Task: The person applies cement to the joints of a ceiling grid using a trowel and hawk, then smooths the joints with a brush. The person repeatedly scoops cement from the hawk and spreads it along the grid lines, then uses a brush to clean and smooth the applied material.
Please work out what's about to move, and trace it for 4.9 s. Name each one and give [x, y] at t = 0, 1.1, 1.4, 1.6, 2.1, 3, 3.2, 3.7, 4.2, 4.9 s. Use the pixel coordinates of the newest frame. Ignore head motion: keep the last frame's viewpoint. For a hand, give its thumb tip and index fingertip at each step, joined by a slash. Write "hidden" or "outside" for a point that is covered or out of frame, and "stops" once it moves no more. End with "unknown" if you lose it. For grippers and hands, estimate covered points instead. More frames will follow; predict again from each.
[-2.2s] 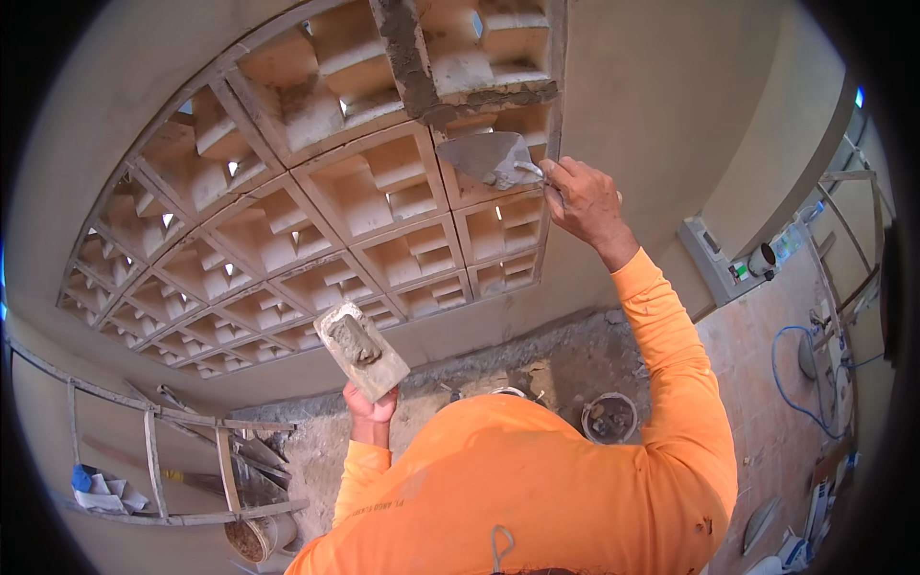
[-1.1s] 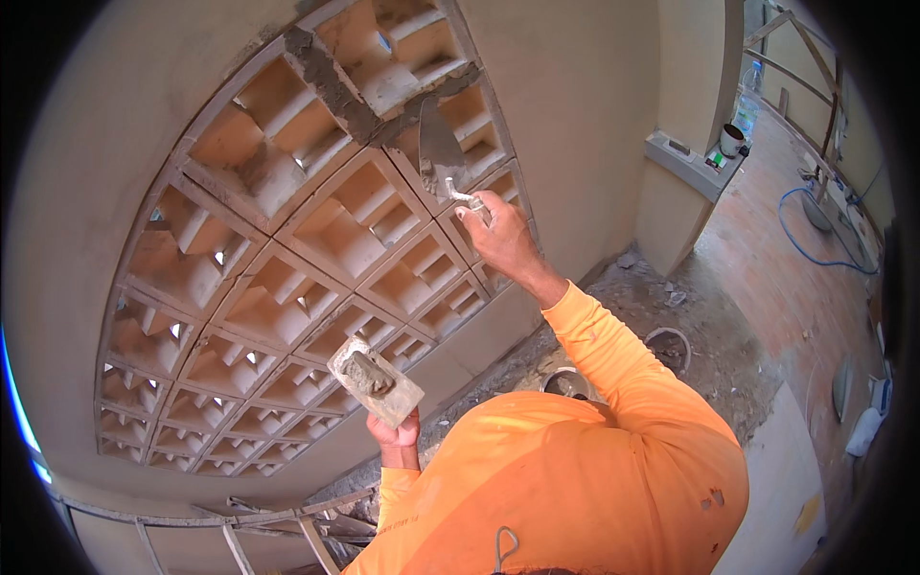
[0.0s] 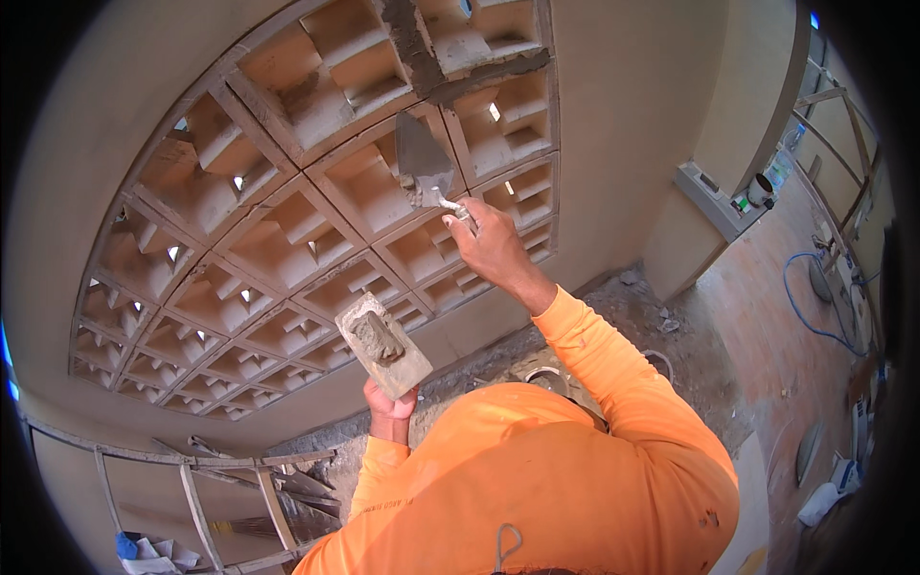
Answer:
pointed steel trowel: [424, 162] [427, 345] [455, 371] [459, 332] [473, 136] [448, 124] [453, 144] [453, 154] [417, 152] [426, 170]
wooden hawk with cement: [382, 345] [383, 334] [380, 327] [373, 329] [375, 360] stops
left hand: [374, 365]/[386, 344] [378, 353]/[389, 331] [371, 348]/[381, 328] [368, 352]/[374, 332] [367, 377]/[375, 358] [368, 378]/[377, 360] stops
right hand: [452, 220]/[461, 213] [479, 323]/[479, 310] [493, 338]/[497, 325] [498, 322]/[503, 330] [535, 158]/[533, 142] [503, 142]/[504, 129] [507, 154]/[508, 141] [506, 177]/[508, 165] [436, 207]/[442, 200] [473, 205]/[476, 195]

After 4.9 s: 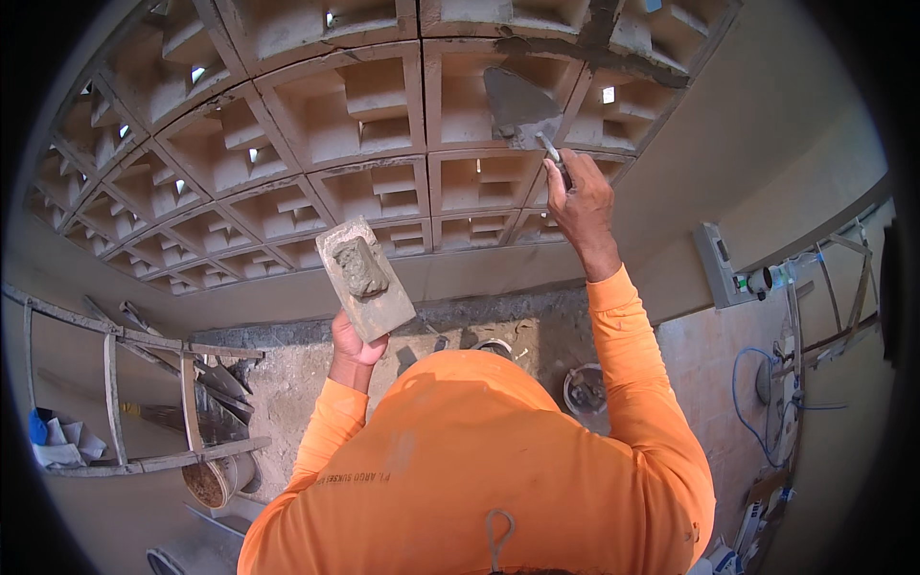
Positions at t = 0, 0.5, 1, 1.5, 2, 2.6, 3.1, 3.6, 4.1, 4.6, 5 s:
pointed steel trowel: [523, 109] [434, 290] [431, 288] [499, 211] [519, 75] [485, 73] [481, 92] [475, 85] [420, 88] [456, 94] [465, 84]
wooden hawk with cement: [365, 279] [370, 253] [375, 254] [351, 273] [352, 282] [349, 288] [348, 289] [337, 289] [334, 296] [330, 301] [339, 297]
left hand: [348, 298]/[368, 278] [359, 274]/[376, 255] [363, 272]/[379, 252] [339, 292]/[350, 274] [338, 299]/[351, 281] [339, 306]/[350, 288] [336, 307]/[348, 289] [323, 305]/[339, 287] [321, 314]/[336, 296] [320, 321]/[330, 302] [330, 316]/[338, 295]
right hand: [552, 165]/[560, 157] [498, 287]/[502, 267] [489, 284]/[495, 266] [548, 238]/[538, 238] [567, 121]/[579, 115] [528, 115]/[539, 106] [524, 133]/[537, 131] [464, 142]/[466, 150] [425, 167]/[434, 159] [447, 163]/[459, 162] [462, 161]/[475, 149]

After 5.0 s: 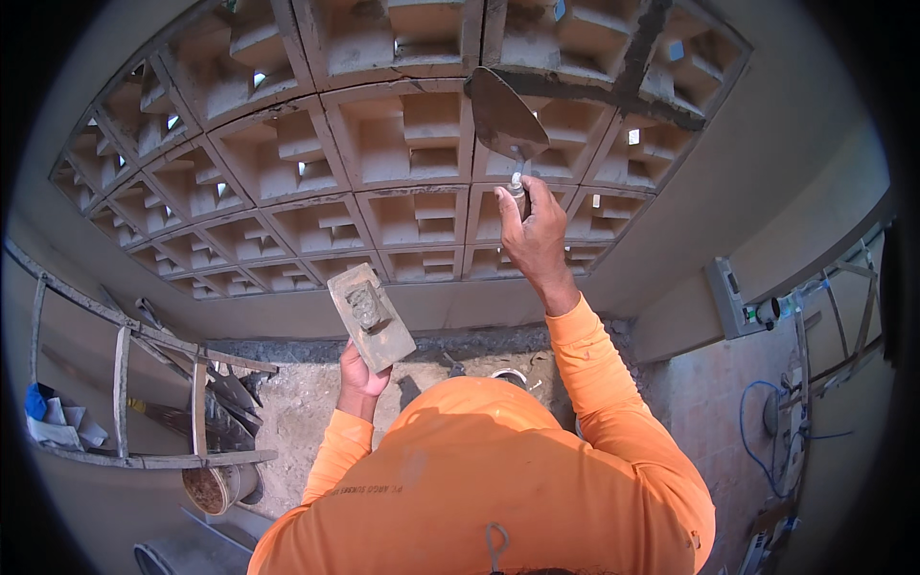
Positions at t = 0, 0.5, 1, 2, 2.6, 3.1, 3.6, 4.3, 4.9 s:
pointed steel trowel: [509, 122] [539, 120] [530, 104] [456, 271] [499, 210] [518, 80] [507, 75] [536, 51] [450, 269]
wooden hawk with cement: [371, 316] [371, 317] [376, 316] [402, 307] [415, 317] [392, 325] [384, 318] [377, 316] [394, 312]
left hand: [361, 334]/[370, 314] [362, 334]/[371, 314] [365, 333]/[376, 312] [387, 326]/[403, 300] [400, 331]/[415, 303] [380, 341]/[390, 315] [368, 330]/[382, 309] [362, 327]/[377, 307] [377, 331]/[392, 302]
right hand: [504, 193]/[515, 183] [522, 189]/[537, 184] [520, 174]/[529, 173] [512, 291]/[527, 289] [551, 236]/[555, 213] [525, 148]/[527, 158] [516, 139]/[522, 153] [536, 116]/[531, 134] [507, 296]/[530, 304]

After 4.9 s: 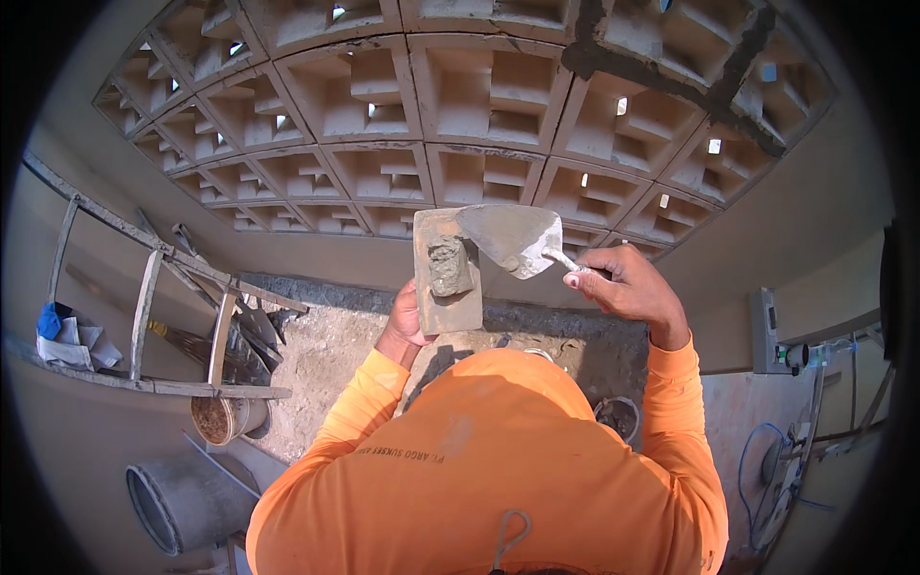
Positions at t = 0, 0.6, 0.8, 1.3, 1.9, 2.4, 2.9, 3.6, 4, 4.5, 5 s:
pointed steel trowel: [517, 239] [552, 207] [598, 136] [633, 8] [618, 25] [619, 9] [629, 3] [617, 40] [652, 54] [649, 30] [610, 77]
right hand: [571, 278]/[590, 291] [585, 261]/[603, 257] [616, 208]/[631, 194] [628, 79]/[626, 93] [616, 94]/[611, 113] [618, 82]/[608, 103] [643, 76]/[634, 98] [641, 107]/[636, 115] [658, 122]/[655, 123] [676, 94]/[676, 105] [627, 143]/[627, 144]

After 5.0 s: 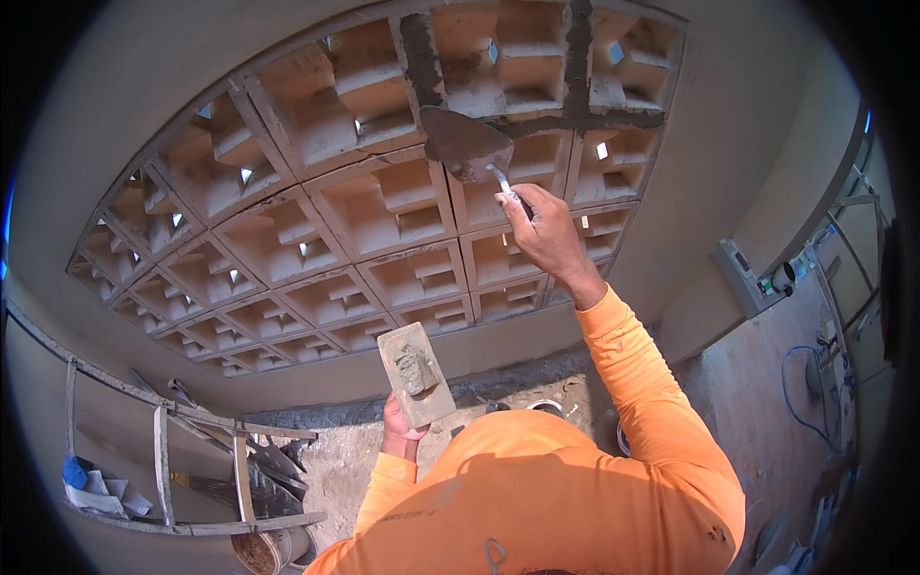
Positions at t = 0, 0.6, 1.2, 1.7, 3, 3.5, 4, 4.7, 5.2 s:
pointed steel trowel: [471, 147] [502, 293] [501, 332] [520, 237] [425, 220] [420, 204] [429, 216] [425, 205] [423, 227]
wooden hawk with cement: [415, 374] [432, 358] [452, 356] [435, 364] [398, 389] [370, 395] [358, 388] stops
left hand: [402, 390]/[413, 368] [414, 378]/[429, 359] [436, 372]/[451, 353] [421, 379]/[432, 357] [383, 403]/[396, 387] [357, 409]/[372, 396] [343, 401]/[359, 389] stops
right hand: [507, 198]/[511, 197] [537, 332]/[544, 340] [556, 354]/[564, 347] [540, 295]/[549, 284] [440, 280]/[445, 277] [416, 259]/[423, 263] [420, 270]/[429, 275] [416, 260]/[422, 266] [416, 280]/[428, 285]

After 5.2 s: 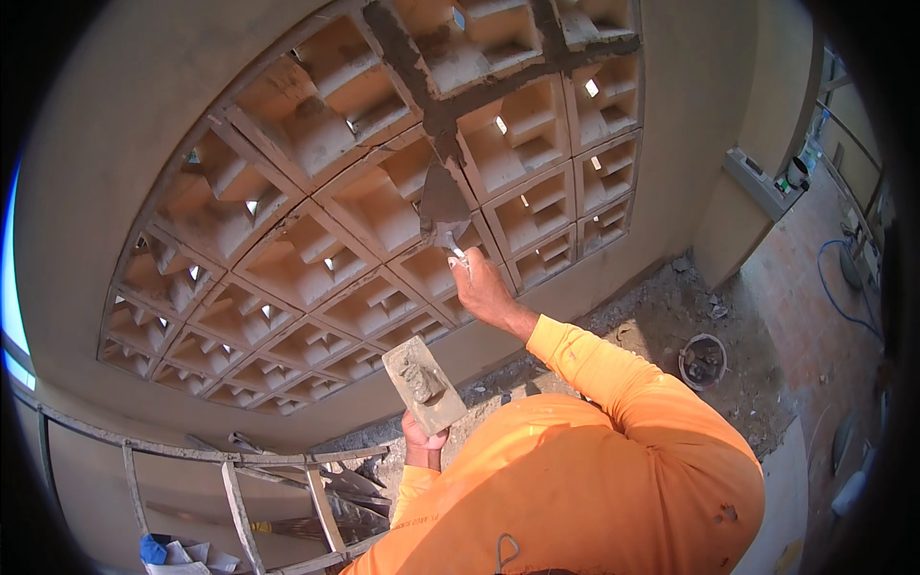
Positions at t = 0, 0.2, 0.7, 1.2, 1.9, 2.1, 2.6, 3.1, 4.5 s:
pointed steel trowel: [444, 208] [441, 190] [454, 203] [483, 290] [496, 323] [505, 311] [527, 217] [490, 178] [485, 202]
wooden hawk with cement: [423, 385] [423, 388] [422, 391] [434, 373] [466, 361] [478, 361] [480, 371] [467, 393] [460, 393]
left hand: [411, 401]/[423, 383] [410, 404]/[423, 387] [410, 406]/[423, 389] [422, 394]/[433, 373] [453, 379]/[463, 355] [463, 376]/[475, 352] [471, 389]/[477, 366] [456, 412]/[461, 392] [451, 413]/[456, 392]
right hand: [451, 262]/[465, 265] [443, 256]/[457, 258] [444, 255]/[451, 265] [517, 328]/[525, 324] [552, 330]/[557, 316] [563, 321]/[561, 306] [553, 264]/[554, 245] [520, 224]/[525, 217] [515, 245]/[522, 244]

